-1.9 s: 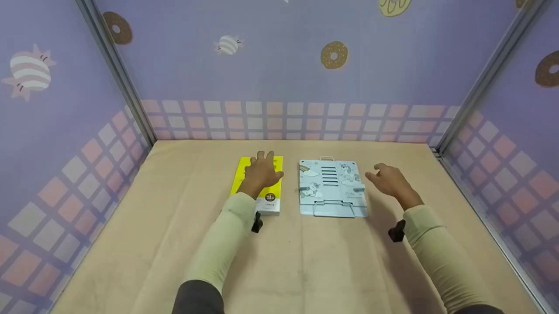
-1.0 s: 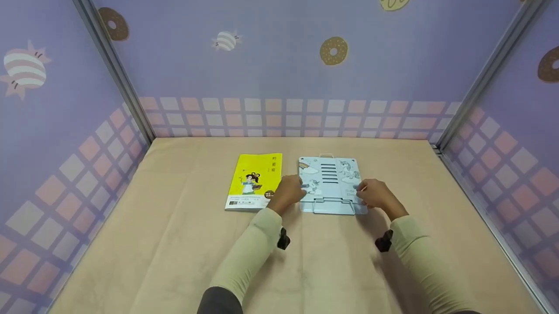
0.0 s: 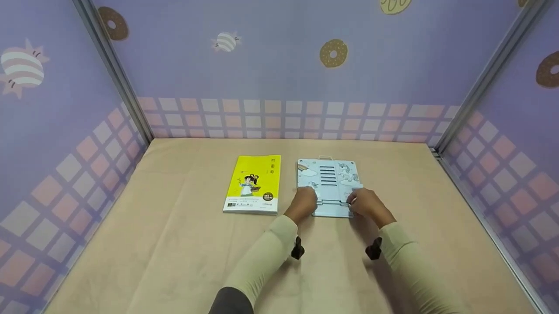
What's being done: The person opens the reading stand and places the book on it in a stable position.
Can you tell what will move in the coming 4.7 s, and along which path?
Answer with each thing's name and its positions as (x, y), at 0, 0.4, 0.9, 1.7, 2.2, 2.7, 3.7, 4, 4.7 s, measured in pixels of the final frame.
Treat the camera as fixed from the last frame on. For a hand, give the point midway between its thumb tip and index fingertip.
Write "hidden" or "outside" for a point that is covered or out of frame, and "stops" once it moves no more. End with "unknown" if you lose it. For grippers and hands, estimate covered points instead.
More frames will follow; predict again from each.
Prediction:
left hand: (309, 199) (307, 201) (312, 200) (312, 202) (316, 200) (304, 178) (302, 178) (300, 179) (299, 173)
right hand: (346, 203) (346, 203) (346, 203) (348, 203) (349, 200) (354, 181) (355, 185) (353, 185) (361, 177)

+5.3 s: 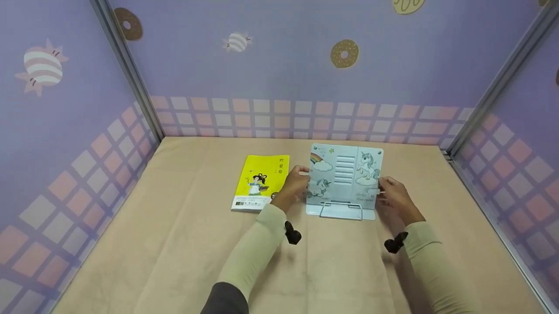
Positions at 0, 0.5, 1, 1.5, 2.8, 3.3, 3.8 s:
left hand: (308, 172) (307, 170) (311, 164) (316, 147) (335, 136) stops
right hand: (374, 178) (373, 179) (373, 183) (371, 190) (341, 211) (376, 194) (387, 207)

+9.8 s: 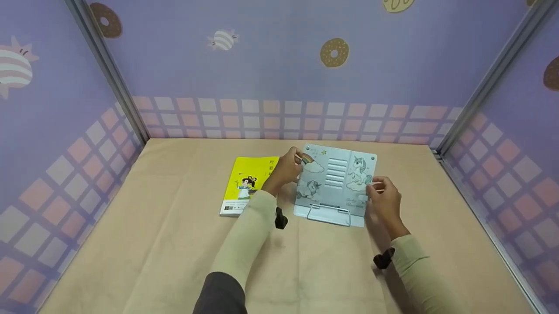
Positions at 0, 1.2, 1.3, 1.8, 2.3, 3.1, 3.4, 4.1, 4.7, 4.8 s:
yellow book: (250, 185) (250, 185) (253, 186) (252, 185) (252, 187) (254, 174) (263, 163) (295, 147) (328, 145) (332, 145)
left hand: (300, 159) (230, 170) (227, 174) (233, 183) (227, 183) (230, 180) (238, 169) (265, 152) (296, 150) (299, 149)
right hand: (367, 179) (299, 162) (289, 166) (272, 188) (272, 196) (277, 176) (287, 166) (321, 152) (353, 151) (356, 151)

